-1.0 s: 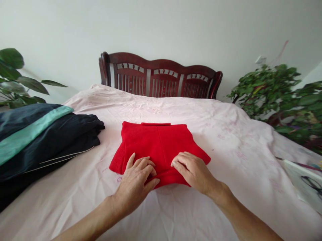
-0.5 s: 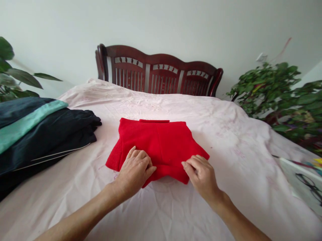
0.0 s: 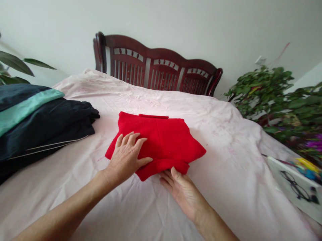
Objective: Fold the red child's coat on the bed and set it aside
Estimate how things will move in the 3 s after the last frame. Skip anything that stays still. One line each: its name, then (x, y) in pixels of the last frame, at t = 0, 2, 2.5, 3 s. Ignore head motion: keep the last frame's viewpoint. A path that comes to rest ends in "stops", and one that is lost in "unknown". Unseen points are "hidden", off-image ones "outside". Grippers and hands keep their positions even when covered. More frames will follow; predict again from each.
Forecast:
folded red child's coat: (156, 144) hidden hidden (232, 135)

